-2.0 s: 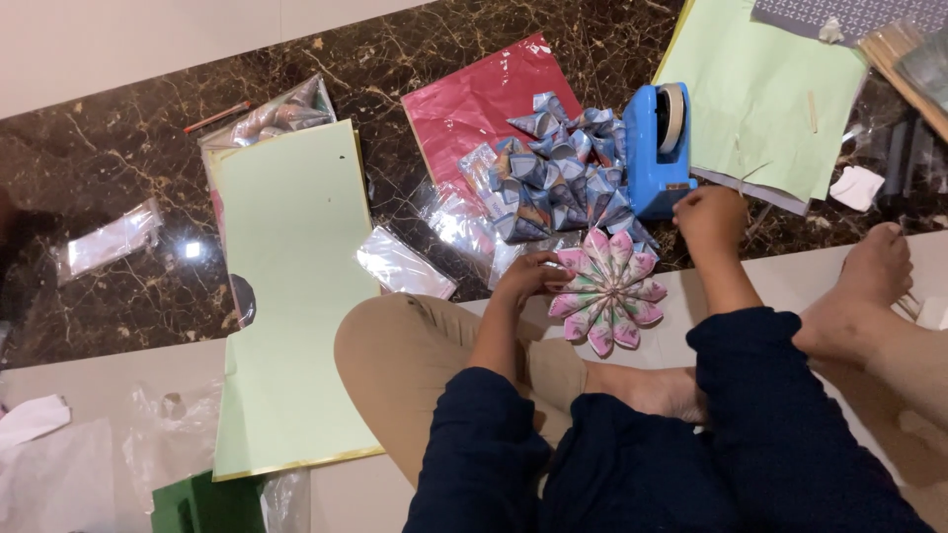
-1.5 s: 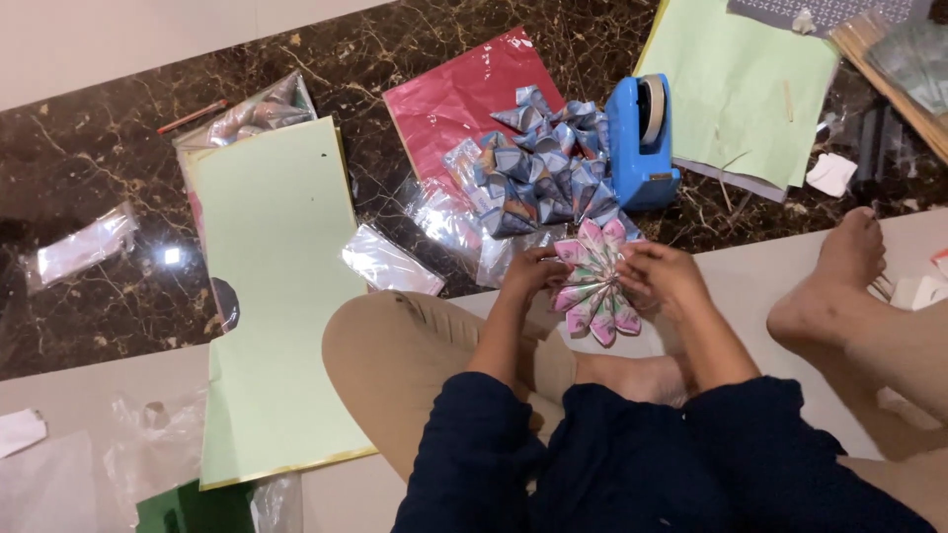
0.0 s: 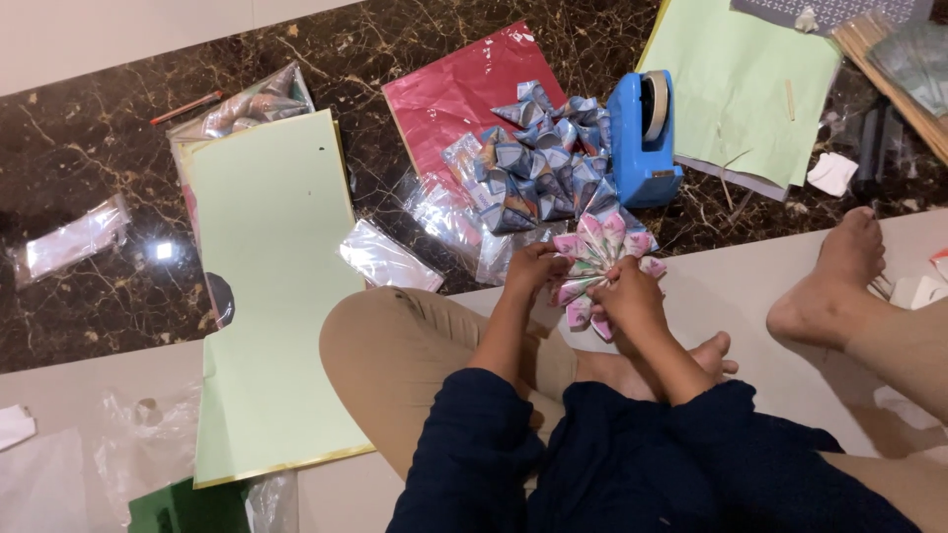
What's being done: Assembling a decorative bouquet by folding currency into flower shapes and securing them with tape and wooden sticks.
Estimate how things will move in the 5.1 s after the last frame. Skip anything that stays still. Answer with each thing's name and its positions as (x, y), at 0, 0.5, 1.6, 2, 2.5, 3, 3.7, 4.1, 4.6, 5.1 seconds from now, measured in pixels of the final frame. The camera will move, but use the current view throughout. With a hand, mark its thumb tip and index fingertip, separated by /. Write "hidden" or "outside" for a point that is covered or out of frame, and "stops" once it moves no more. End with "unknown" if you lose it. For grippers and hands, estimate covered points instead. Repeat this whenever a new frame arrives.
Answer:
right hand: (594, 298)/(609, 283) (590, 288)/(595, 260) (614, 252)/(613, 245) (660, 153)/(665, 154) (673, 152)/(684, 159) (666, 185)/(670, 181) (646, 233)/(647, 226) (619, 256)/(642, 240) (615, 265)/(635, 251) (615, 276)/(627, 268)

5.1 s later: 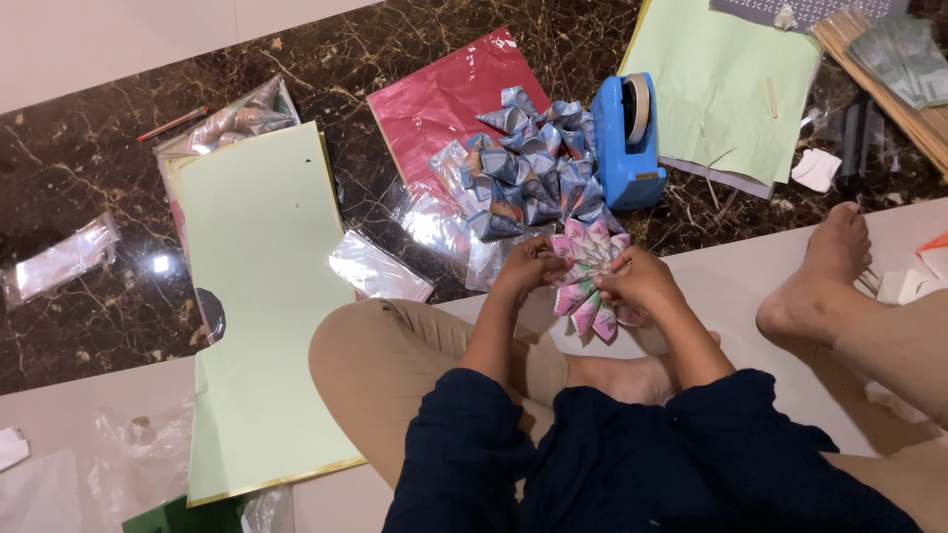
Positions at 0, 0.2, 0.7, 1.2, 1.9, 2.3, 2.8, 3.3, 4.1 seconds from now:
pink folded banknote flower: (595, 278) (595, 277) (580, 258) (582, 228) (606, 221) (595, 226) (576, 214) (578, 222) (575, 232)
left hand: (566, 265)/(559, 253) (565, 265)/(559, 252) (557, 243)/(546, 234) (600, 216)/(598, 198) (506, 212)/(484, 200) (540, 245)/(531, 221) (528, 237)/(518, 217) (545, 243)/(526, 216) (546, 253)/(534, 226)
right hand: (602, 284)/(614, 275) (600, 277)/(604, 257) (606, 268)/(592, 234) (640, 203)/(600, 195) (730, 188)/(634, 181) (704, 179)/(628, 189) (611, 217)/(618, 203) (602, 223)/(609, 202) (598, 234)/(602, 209)

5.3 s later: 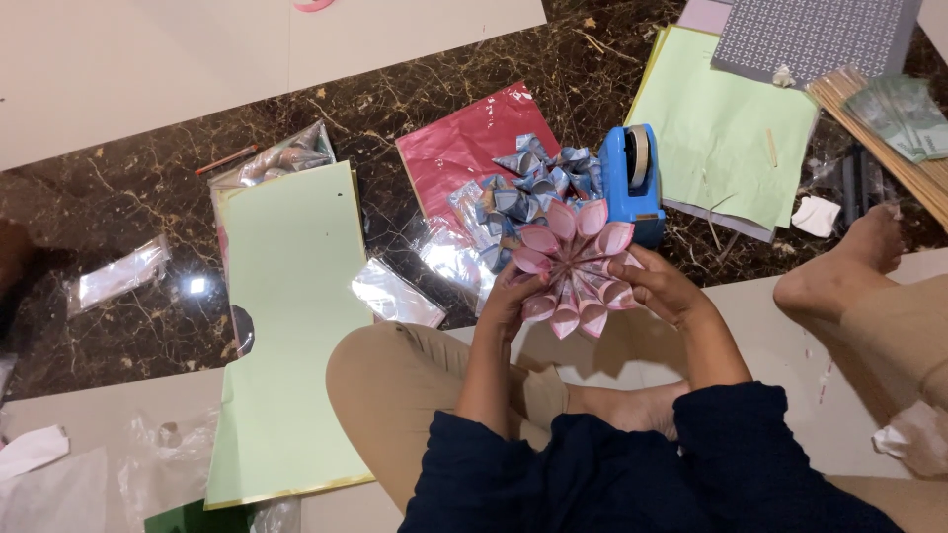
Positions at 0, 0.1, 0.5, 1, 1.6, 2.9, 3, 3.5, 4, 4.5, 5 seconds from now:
pink folded banknote flower: (575, 268) (574, 269) (574, 269) (573, 270) (569, 265) (545, 155) (537, 150) (546, 150) stops
left hand: (549, 278)/(538, 255) (547, 276)/(537, 253) (547, 276)/(535, 252) (548, 276)/(537, 251) (534, 266)/(531, 256) (506, 251)/(491, 237) (515, 252)/(504, 244) (516, 250)/(508, 247) (514, 241)/(505, 247) (508, 239)/(499, 243) (506, 238)/(495, 236)
right hand: (603, 268)/(596, 251) (604, 271)/(597, 252) (604, 273)/(598, 248) (605, 273)/(598, 249) (606, 271)/(602, 244) (577, 162)/(600, 159) (565, 164)/(592, 153) (546, 272)/(552, 265) (534, 265)/(542, 261) (534, 277)/(544, 273) (572, 257)/(572, 247)

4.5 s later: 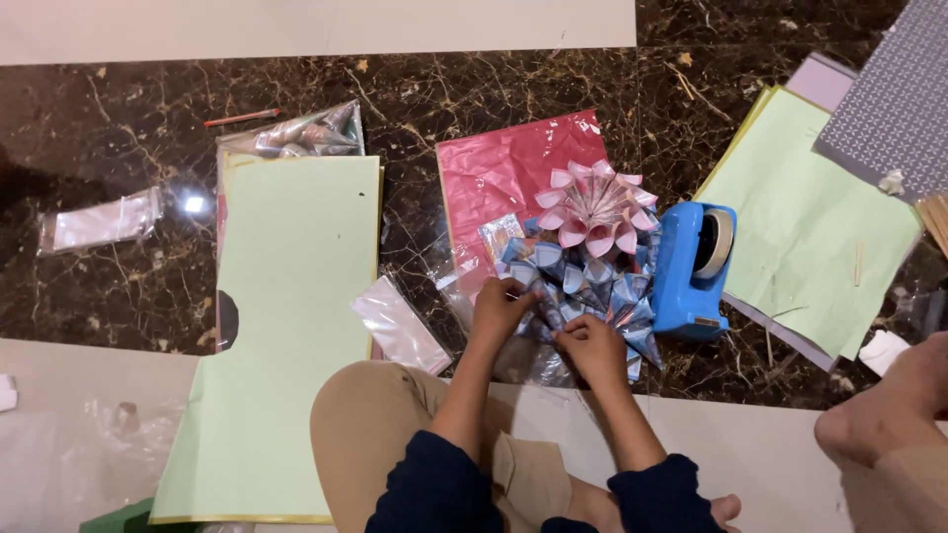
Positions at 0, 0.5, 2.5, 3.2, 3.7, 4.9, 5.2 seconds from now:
pack of wooden skewers: (936, 218) (936, 218) outside (750, 245) stops
single wooden skewer: hidden hidden hidden hidden hidden (738, 325) (722, 338)
right hand: (556, 341)/(567, 337) (605, 337)/(606, 322) outside (742, 337)/(778, 309) (756, 346)/(759, 346) (738, 364)/(746, 363) (703, 393)/(699, 381)

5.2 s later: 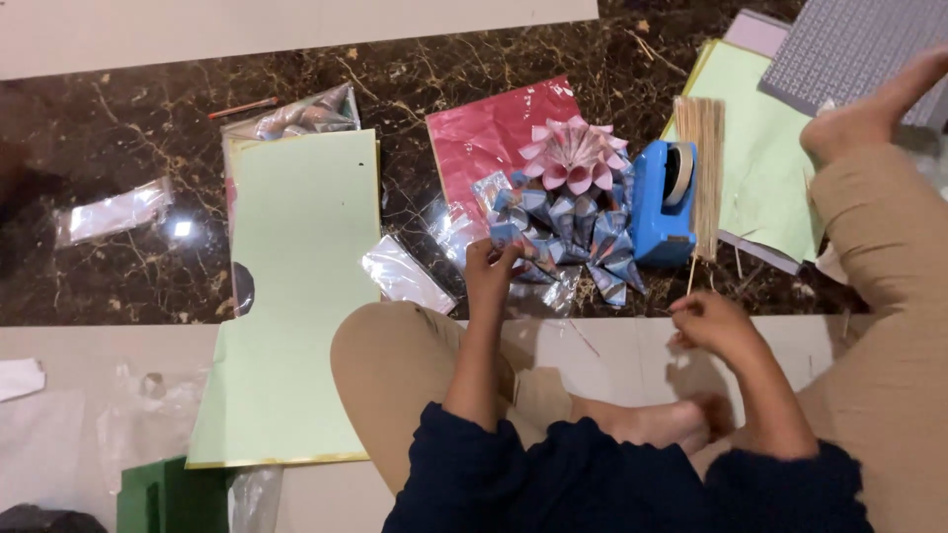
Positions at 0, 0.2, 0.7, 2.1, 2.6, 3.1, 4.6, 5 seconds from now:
blue folded banknote cone: (520, 246) (525, 262) (531, 268) (556, 256) (554, 258) (550, 253) (568, 263) (570, 261)
single wooden skewer: (692, 271) (701, 297) (681, 389) (624, 290) (634, 300) (650, 294) (672, 297) (675, 290)
left hand: (520, 245)/(509, 249) (521, 260)/(514, 266) (526, 273)/(522, 269) (566, 265)/(554, 258) (562, 264)/(552, 256) (559, 259)/(549, 253) (579, 274)/(572, 271) (585, 269)/(578, 266)
right hand: (679, 322)/(675, 314) (681, 363)/(687, 371) (707, 410)/(679, 385) (594, 285)/(591, 276) (646, 249)/(650, 242) (685, 242)/(692, 241) (594, 272)/(600, 267) (597, 272)/(602, 266)

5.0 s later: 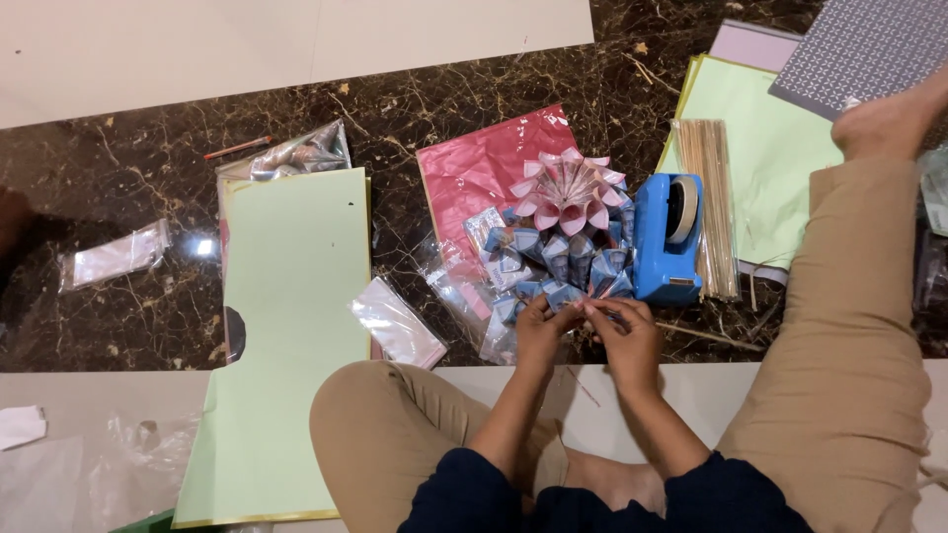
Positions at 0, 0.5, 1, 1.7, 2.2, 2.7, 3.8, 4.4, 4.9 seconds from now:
blue folded banknote cone: (561, 296) (561, 296) (562, 293) (521, 279) (485, 296) (488, 293) (537, 295) (542, 303) (546, 295)
single wooden skewer: (675, 329) (680, 329) (679, 329) (620, 322) (569, 366) (583, 354) (628, 352) (634, 344) (637, 345)
left hand: (578, 304)/(572, 300) (572, 305)/(567, 300) (573, 307)/(567, 299) (523, 280)/(514, 278) (483, 282)/(471, 281) (483, 285)/(481, 288) (530, 289)/(525, 290) (540, 291)/(535, 292) (551, 299)/(546, 300)
right hand: (591, 310)/(596, 302) (584, 323)/(602, 284) (582, 314)/(583, 300) (608, 330)/(606, 324) (568, 369)/(564, 365) (588, 361)/(583, 359) (691, 273)/(697, 274) (684, 297)/(690, 296) (682, 314)/(683, 315)

